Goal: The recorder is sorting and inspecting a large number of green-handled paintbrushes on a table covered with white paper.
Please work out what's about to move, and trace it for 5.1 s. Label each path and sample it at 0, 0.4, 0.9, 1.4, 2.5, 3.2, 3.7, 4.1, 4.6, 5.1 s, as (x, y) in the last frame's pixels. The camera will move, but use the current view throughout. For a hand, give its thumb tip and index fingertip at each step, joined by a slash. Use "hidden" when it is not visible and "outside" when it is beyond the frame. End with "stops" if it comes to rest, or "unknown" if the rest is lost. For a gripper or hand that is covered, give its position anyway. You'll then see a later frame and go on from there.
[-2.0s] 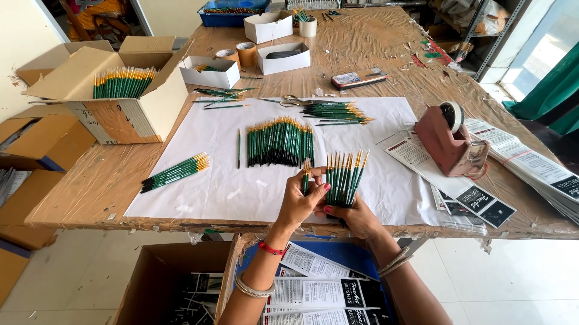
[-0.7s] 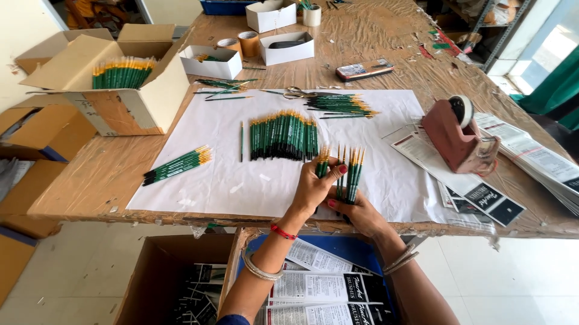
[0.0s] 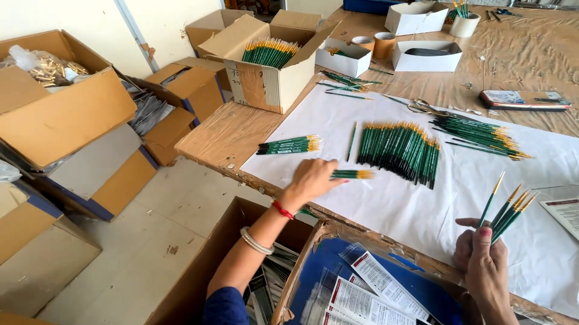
bunch of green paintbrushes: (346, 174) (309, 162) (313, 166) (312, 166) (292, 165) stops
bunch of green paintbrushes: hidden hidden (442, 164) (548, 204) (450, 212) (449, 212) (446, 212) (446, 211) (441, 210) (442, 207)
left hand: (347, 183)/(332, 179) (318, 177)/(308, 154) (322, 175)/(307, 157) (309, 153)/(306, 147) (467, 245)/(469, 238) (462, 241)/(474, 234) (456, 238)/(468, 233) (461, 239)/(479, 234) (456, 238)/(473, 232) (455, 235)/(475, 231)
right hand: (479, 224)/(457, 225) (449, 167)/(458, 180) (433, 158)/(448, 161) (496, 203)/(493, 194) (424, 238)/(429, 220) (426, 237)/(434, 217) (427, 238)/(430, 224) (423, 239)/(423, 228) stops

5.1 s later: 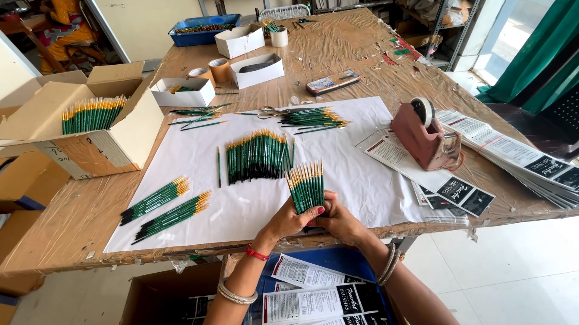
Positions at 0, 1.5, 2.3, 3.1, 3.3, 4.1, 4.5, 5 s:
bunch of green paintbrushes: (307, 191) (302, 191) (303, 190) (307, 190) (311, 194) (324, 187) (314, 199) (315, 201)
left hand: (321, 209)/(331, 199) (317, 208)/(318, 194) (320, 208)/(315, 185) (309, 195)/(295, 157) (266, 130)/(259, 119) (307, 127)/(328, 136) (311, 189)/(317, 187) (312, 192)/(318, 190)
right hand: (308, 221)/(304, 212) (307, 220)/(307, 219) (306, 220)/(304, 213) (306, 218)/(304, 213) (310, 224)/(304, 218) (317, 212)/(312, 211) (311, 223)/(302, 219) (311, 225)/(302, 221)

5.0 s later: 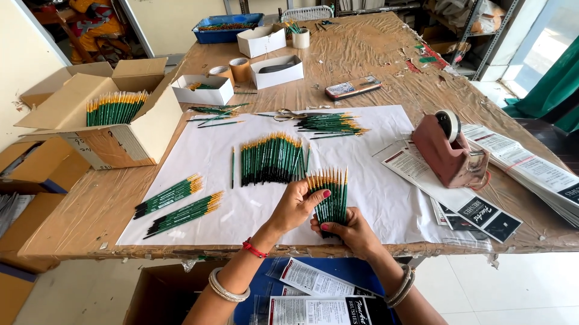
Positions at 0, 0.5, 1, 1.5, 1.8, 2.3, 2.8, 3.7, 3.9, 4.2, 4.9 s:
left hand: (329, 191)/(334, 189) (336, 196)/(332, 203) (334, 197)/(329, 207) (342, 202)/(343, 200) (339, 200)/(343, 195) (339, 202)/(343, 194) (338, 202)/(346, 193) (317, 194)/(316, 190) (306, 185)/(310, 181) (316, 185)/(317, 181) (325, 185)/(322, 185)

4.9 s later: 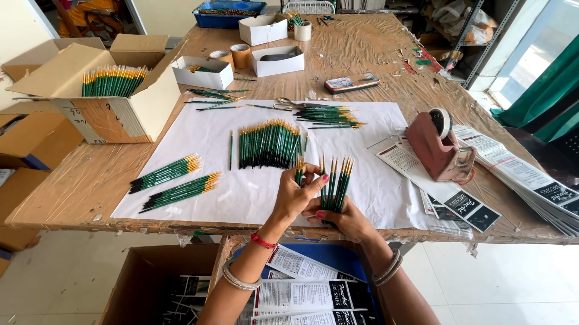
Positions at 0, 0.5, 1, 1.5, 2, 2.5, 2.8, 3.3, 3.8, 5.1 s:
bunch of green paintbrushes: (333, 188) (338, 184) (340, 179) (342, 180) (333, 180) (314, 177) (321, 177) (281, 200) (240, 191) (238, 187)
left hand: (325, 176)/(322, 175) (292, 152)/(290, 145) (324, 118)/(326, 117) (319, 146)/(328, 157) (319, 160)/(320, 157) (324, 158)/(327, 166) (337, 172)/(336, 173) (283, 192)/(278, 195) (259, 200)/(238, 192) (261, 198)/(235, 177)
right hand: (317, 212)/(308, 204) (320, 204)/(314, 207) (319, 198)/(312, 200) (320, 198)/(308, 190) (315, 207)/(308, 198) (318, 204)/(310, 191) (317, 205)/(312, 198) (323, 190)/(312, 188) (381, 102)/(377, 105) (312, 135)/(321, 135)

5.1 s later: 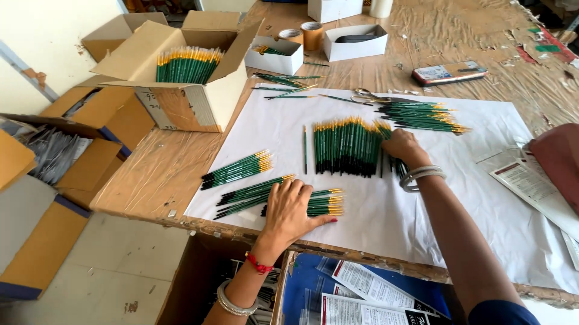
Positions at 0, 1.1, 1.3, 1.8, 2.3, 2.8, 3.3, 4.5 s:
bunch of green paintbrushes: (393, 152) (426, 210) (425, 211) (424, 208) (429, 209) (428, 212) (425, 212) (432, 215)
left hand: (336, 219)/(308, 189) (435, 226)/(436, 222) (442, 237)/(441, 228) (437, 236)/(436, 229) (438, 233)/(437, 225) (432, 216)/(430, 209) (406, 170)/(408, 168) (425, 201)/(413, 207)
right hand: (386, 142)/(395, 142) (407, 232)/(400, 231) (404, 233)/(399, 225) (403, 233)/(400, 221) (402, 232)/(398, 223) (401, 237)/(398, 226) stops

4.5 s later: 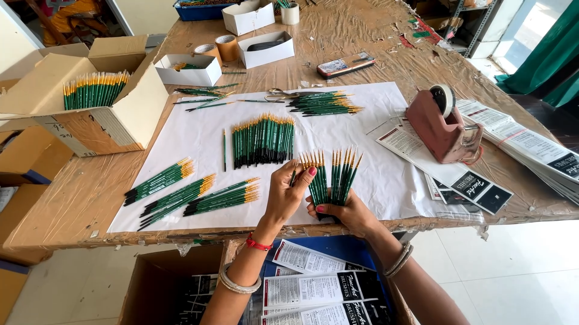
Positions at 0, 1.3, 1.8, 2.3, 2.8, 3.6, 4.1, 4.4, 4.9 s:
bunch of green paintbrushes: (330, 181) (328, 183) (328, 182) (329, 183) (328, 210) (333, 181) (324, 180) (327, 180) (328, 183)
single green paintbrush: hidden hidden hidden (276, 173) (329, 173) (302, 122) stops
left hand: (314, 170)/(312, 178) (323, 173)/(324, 169) (325, 173)/(326, 172) (299, 170)/(302, 164) (315, 168)/(318, 167) (343, 193)/(349, 183) (338, 192)/(341, 185) (336, 192)/(341, 184) (340, 199)/(345, 188)
right hand: (318, 208)/(310, 200) (318, 209)/(312, 203) (318, 208)/(312, 202) (319, 209)/(312, 203) (318, 222)/(310, 219) (321, 208)/(317, 200) (320, 206)/(318, 190) (322, 207)/(317, 199) (321, 206)/(316, 195)

